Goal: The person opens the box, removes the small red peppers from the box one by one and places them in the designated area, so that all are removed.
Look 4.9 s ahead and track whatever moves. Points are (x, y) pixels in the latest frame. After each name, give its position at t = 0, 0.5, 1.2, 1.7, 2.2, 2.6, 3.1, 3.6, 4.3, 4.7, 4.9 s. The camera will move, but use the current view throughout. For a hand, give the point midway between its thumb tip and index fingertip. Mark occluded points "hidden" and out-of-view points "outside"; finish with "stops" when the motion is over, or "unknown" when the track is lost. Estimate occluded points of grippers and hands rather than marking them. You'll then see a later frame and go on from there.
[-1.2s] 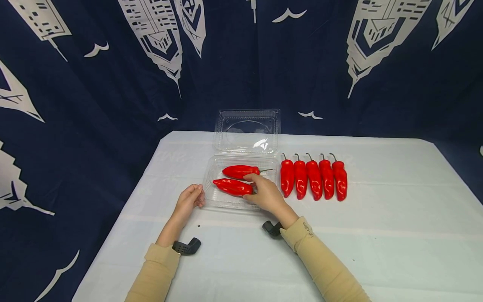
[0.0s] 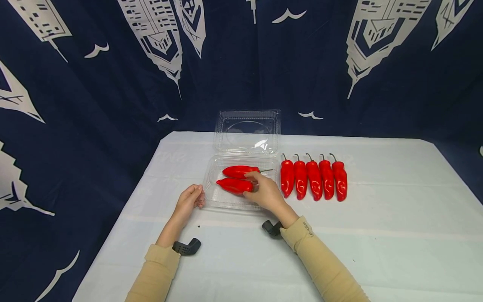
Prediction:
red chili pepper: (236, 185) (238, 181) (245, 169) (256, 159) (270, 152) (281, 146) (295, 143) (308, 141) (330, 141) (339, 143) (343, 146)
right hand: (249, 185) (251, 179) (263, 168) (275, 160) (288, 155) (301, 151) (315, 147) (330, 143) (354, 141) (366, 141) (370, 141)

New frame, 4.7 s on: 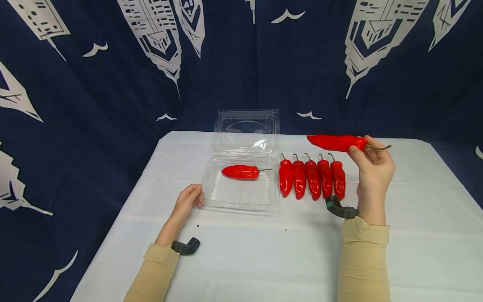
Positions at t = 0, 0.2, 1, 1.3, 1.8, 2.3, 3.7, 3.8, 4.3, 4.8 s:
red chili pepper: (337, 143) (342, 145) (352, 153) (358, 156) (363, 160) (365, 164) (360, 175) (358, 175) (356, 176) (353, 177)
right hand: (364, 141) (368, 141) (377, 143) (381, 144) (384, 146) (386, 147) (374, 156) (374, 156) (370, 159) (364, 161)

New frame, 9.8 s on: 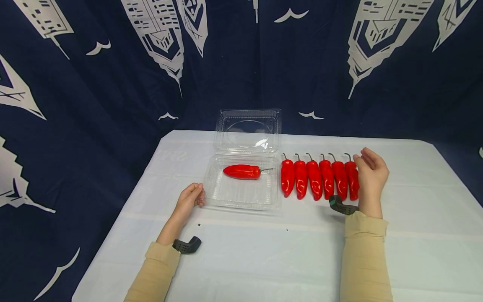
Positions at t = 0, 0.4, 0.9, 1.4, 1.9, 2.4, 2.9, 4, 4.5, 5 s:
right hand: (367, 152) (361, 150) (355, 147) (342, 145) (326, 145) (310, 147) (293, 151) (269, 166) (264, 170) (261, 170)

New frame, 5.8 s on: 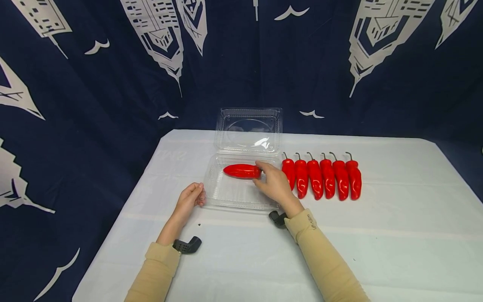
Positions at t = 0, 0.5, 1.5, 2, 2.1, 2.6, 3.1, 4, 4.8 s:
red chili pepper: (242, 171) (240, 172) (240, 177) (239, 178) (239, 178) (239, 180) (238, 180) (237, 175) (237, 175)
right hand: (260, 171) (258, 174) (255, 179) (253, 182) (253, 184) (254, 185) (256, 184) (256, 180) (261, 176)

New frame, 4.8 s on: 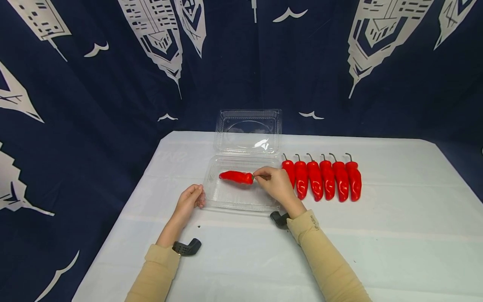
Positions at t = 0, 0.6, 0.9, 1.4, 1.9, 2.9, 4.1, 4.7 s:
red chili pepper: (237, 177) (241, 173) (247, 168) (260, 162) (274, 158) (309, 155) (355, 162) (373, 170)
right hand: (260, 177) (267, 171) (273, 166) (288, 159) (304, 154) (343, 149) (390, 149) (405, 151)

